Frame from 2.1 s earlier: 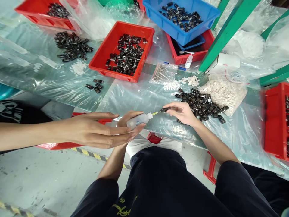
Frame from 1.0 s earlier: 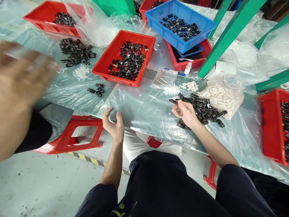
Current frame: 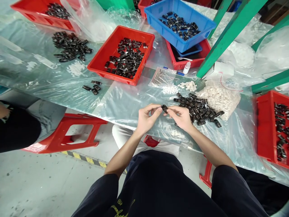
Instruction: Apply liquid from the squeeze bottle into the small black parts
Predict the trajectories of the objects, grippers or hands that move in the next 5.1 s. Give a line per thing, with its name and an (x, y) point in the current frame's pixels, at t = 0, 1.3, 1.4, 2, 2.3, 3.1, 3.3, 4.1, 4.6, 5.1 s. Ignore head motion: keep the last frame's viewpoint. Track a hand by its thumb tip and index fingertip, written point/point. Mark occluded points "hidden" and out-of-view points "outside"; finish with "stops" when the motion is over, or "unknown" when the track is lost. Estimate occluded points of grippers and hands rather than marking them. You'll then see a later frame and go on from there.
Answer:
small black plastic part: (164, 108) (169, 102) (168, 104) (166, 106) (166, 107) (167, 107) (166, 108) stops
left hand: (162, 108)/(163, 107) (164, 106)/(165, 107) (164, 105)/(163, 106) (164, 105)/(163, 106) (164, 106)/(163, 107) (166, 111)/(167, 104) (165, 111)/(165, 106) (167, 114)/(163, 110) (166, 113)/(166, 109) (164, 111)/(164, 108)
right hand: (166, 110)/(163, 111) (170, 105)/(169, 103) (169, 107)/(167, 105) (167, 108)/(166, 107) (167, 109)/(166, 107) (169, 108)/(165, 108) (170, 108)/(165, 109) (168, 111)/(164, 109) (168, 111)/(165, 110) (166, 113)/(167, 110)

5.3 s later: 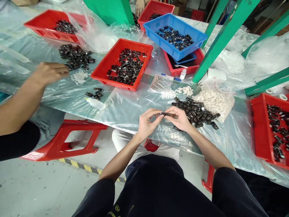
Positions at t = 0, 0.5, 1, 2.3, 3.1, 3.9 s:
translucent squeeze bottle with yellow nozzle: (96, 104) (96, 104) (96, 104) (96, 104) (96, 104) (133, 106)
small black plastic part: (165, 114) (108, 88) stops
small black plastic part: hidden hidden hidden (165, 111) (169, 113) (171, 118)
left hand: (164, 115)/(163, 114) (120, 104)/(113, 100) (130, 99)/(128, 92) (163, 116)/(163, 113) (96, 111)/(86, 107) (136, 108)/(132, 102)
right hand: (164, 117)/(164, 114) (174, 107)/(172, 107) (176, 107)/(173, 106) (166, 111)/(165, 111) (166, 112)/(168, 113) (166, 117)/(170, 122)

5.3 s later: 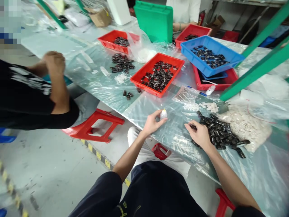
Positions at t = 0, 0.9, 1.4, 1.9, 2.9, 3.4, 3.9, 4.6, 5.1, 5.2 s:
translucent squeeze bottle with yellow nozzle: (163, 115) (170, 123) (167, 125) stops
small black plastic part: (193, 127) (190, 123) (190, 124) (186, 127) stops
left hand: (167, 119)/(165, 111) (174, 127)/(171, 119) (174, 128)/(172, 121) (174, 131)/(172, 121) (173, 127)/(168, 122) (172, 128)/(168, 123) (173, 128)/(168, 122) (174, 129)/(169, 122) stops
right hand: (186, 124)/(189, 129) (191, 126)/(188, 123) (192, 126)/(186, 123) (188, 127)/(183, 125) stops

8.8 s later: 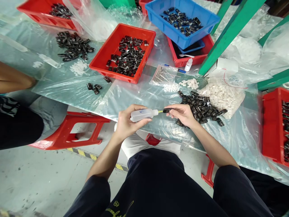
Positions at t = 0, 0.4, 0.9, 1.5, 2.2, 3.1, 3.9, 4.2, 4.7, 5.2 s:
translucent squeeze bottle with yellow nozzle: (143, 114) (145, 116) (144, 116) (144, 116) (143, 115) (150, 116) (155, 117) stops
small black plastic part: (166, 110) (166, 111) (166, 111) (166, 111) (166, 111) (172, 104) (174, 102) (178, 102) (178, 105) (179, 106)
left hand: (152, 120)/(146, 110) (153, 122)/(146, 111) (153, 121)/(146, 111) (153, 121)/(146, 111) (153, 120)/(146, 111) (154, 119)/(149, 111) (138, 93)/(141, 92) (147, 96)/(146, 94) (169, 104)/(168, 102) (170, 104)/(168, 103)
right hand: (169, 111)/(163, 109) (168, 111)/(163, 109) (168, 111)/(163, 109) (169, 112)/(163, 110) (169, 111)/(163, 110) (170, 108)/(170, 105) (171, 105)/(172, 103) (171, 105)/(170, 103) (169, 108)/(168, 104) (169, 108)/(168, 105)

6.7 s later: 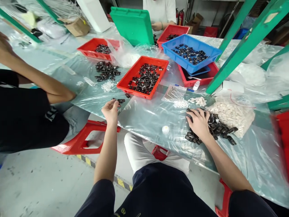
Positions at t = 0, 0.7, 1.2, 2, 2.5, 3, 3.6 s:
translucent squeeze bottle with yellow nozzle: (166, 130) (166, 130) (166, 131) (161, 123) (159, 124) (158, 124) (156, 125)
small black plastic part: hidden (183, 115) (183, 117) (179, 119) (178, 121) (177, 121) (176, 125)
left hand: (118, 101)/(116, 101) (149, 111)/(148, 110) (165, 134)/(167, 128) (162, 124)/(163, 119) (162, 124)/(161, 121) (161, 124)/(159, 120) (160, 124)/(159, 122)
right hand: (187, 116)/(186, 113) (189, 120)/(180, 116) (184, 118)/(180, 117) (179, 121)/(178, 119) (178, 123)/(177, 121) (178, 123)/(175, 121) (178, 125)/(173, 123)

